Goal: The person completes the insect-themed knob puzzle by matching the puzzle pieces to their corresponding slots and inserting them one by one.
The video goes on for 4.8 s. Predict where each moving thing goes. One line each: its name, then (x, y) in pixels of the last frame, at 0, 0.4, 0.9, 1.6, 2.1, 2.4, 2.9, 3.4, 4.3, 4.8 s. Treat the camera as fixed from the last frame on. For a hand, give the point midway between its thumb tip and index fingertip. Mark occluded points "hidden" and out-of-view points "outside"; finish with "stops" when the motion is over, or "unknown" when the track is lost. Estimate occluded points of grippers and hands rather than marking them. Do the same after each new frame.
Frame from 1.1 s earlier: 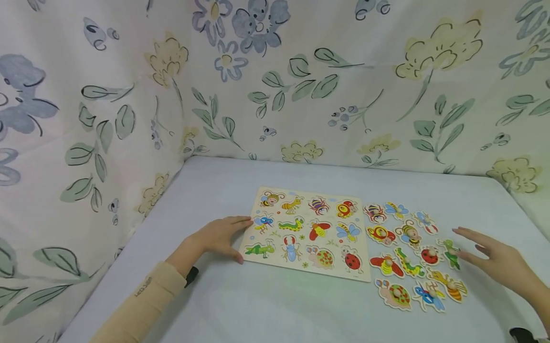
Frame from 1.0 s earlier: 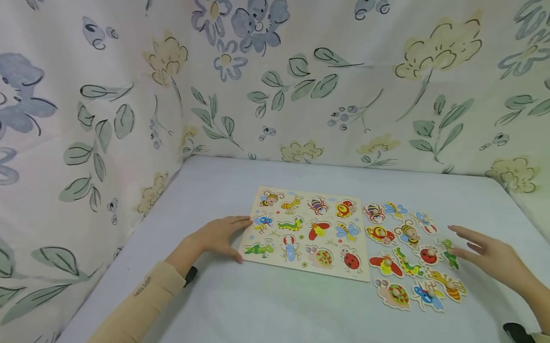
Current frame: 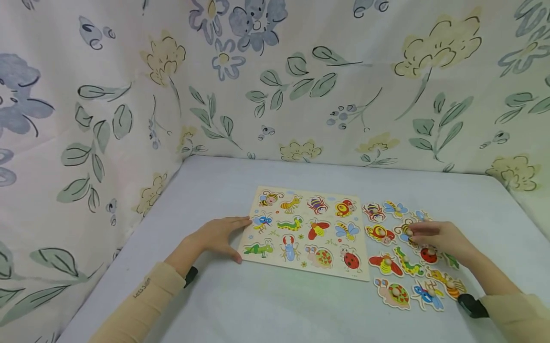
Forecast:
bee puzzle piece: (407, 233) (408, 234) (407, 234) (409, 234) (396, 231) (383, 228) (373, 226) (350, 220) (329, 216) (314, 212)
right hand: (411, 234) (409, 236) (409, 236) (410, 234) (397, 231) (386, 230) (373, 225) (355, 220) (331, 215) (315, 213)

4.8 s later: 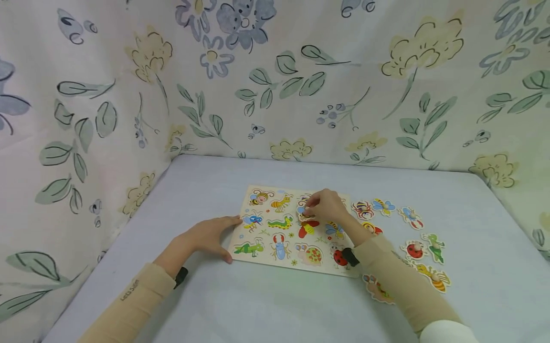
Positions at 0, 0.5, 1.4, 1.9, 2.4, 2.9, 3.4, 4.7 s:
bee puzzle piece: (304, 211) (291, 207) (271, 203) (264, 200) (258, 197) stops
right hand: (305, 211) (292, 208) (271, 205) (264, 200) (258, 199) stops

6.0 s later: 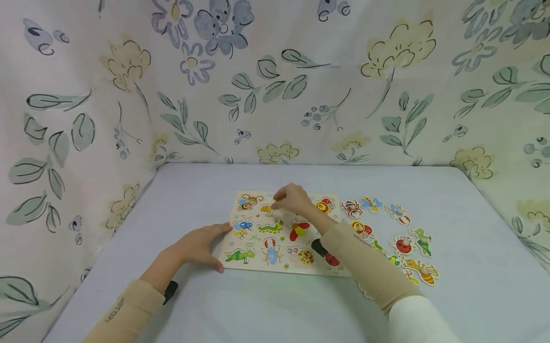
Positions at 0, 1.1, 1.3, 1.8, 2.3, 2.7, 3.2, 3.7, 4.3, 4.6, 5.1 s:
right hand: (272, 204) (300, 219) (305, 224) (321, 230) (339, 233) (353, 235) (375, 238) (405, 253) (417, 264) (418, 269) (423, 275)

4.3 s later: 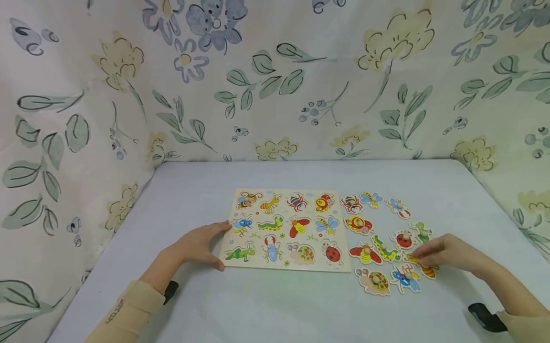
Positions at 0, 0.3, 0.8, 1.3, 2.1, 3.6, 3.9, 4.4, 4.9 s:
orange ant puzzle piece: (424, 266) (424, 266) (422, 265) (421, 265) (406, 265) (357, 245) (344, 235) (323, 229) (306, 225)
right hand: (417, 259) (419, 264) (424, 270) (424, 271) (408, 267) (357, 243) (346, 234) (326, 228) (310, 222)

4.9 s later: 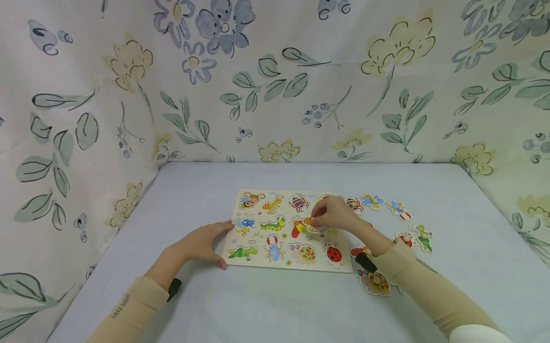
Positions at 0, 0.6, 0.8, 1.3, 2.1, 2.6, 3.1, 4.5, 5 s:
orange ant puzzle piece: (309, 224) (299, 219) (295, 217) (286, 210) (276, 206) (269, 206) stops
right hand: (312, 222) (299, 218) (296, 217) (287, 209) (277, 206) (268, 206) stops

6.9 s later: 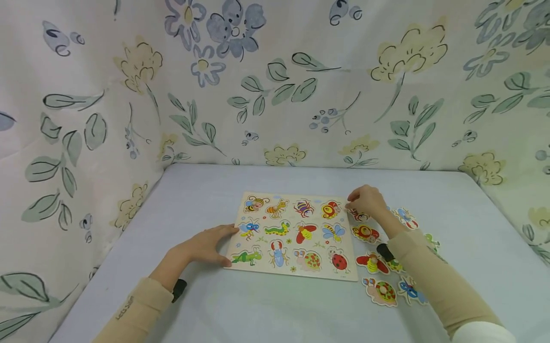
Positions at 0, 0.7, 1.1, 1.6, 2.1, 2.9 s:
striped spider puzzle piece: (358, 213) (358, 213) (358, 212) (357, 209) (344, 203) (319, 207)
right hand: (349, 203) (358, 213) (358, 213) (357, 208) (343, 202) (316, 206)

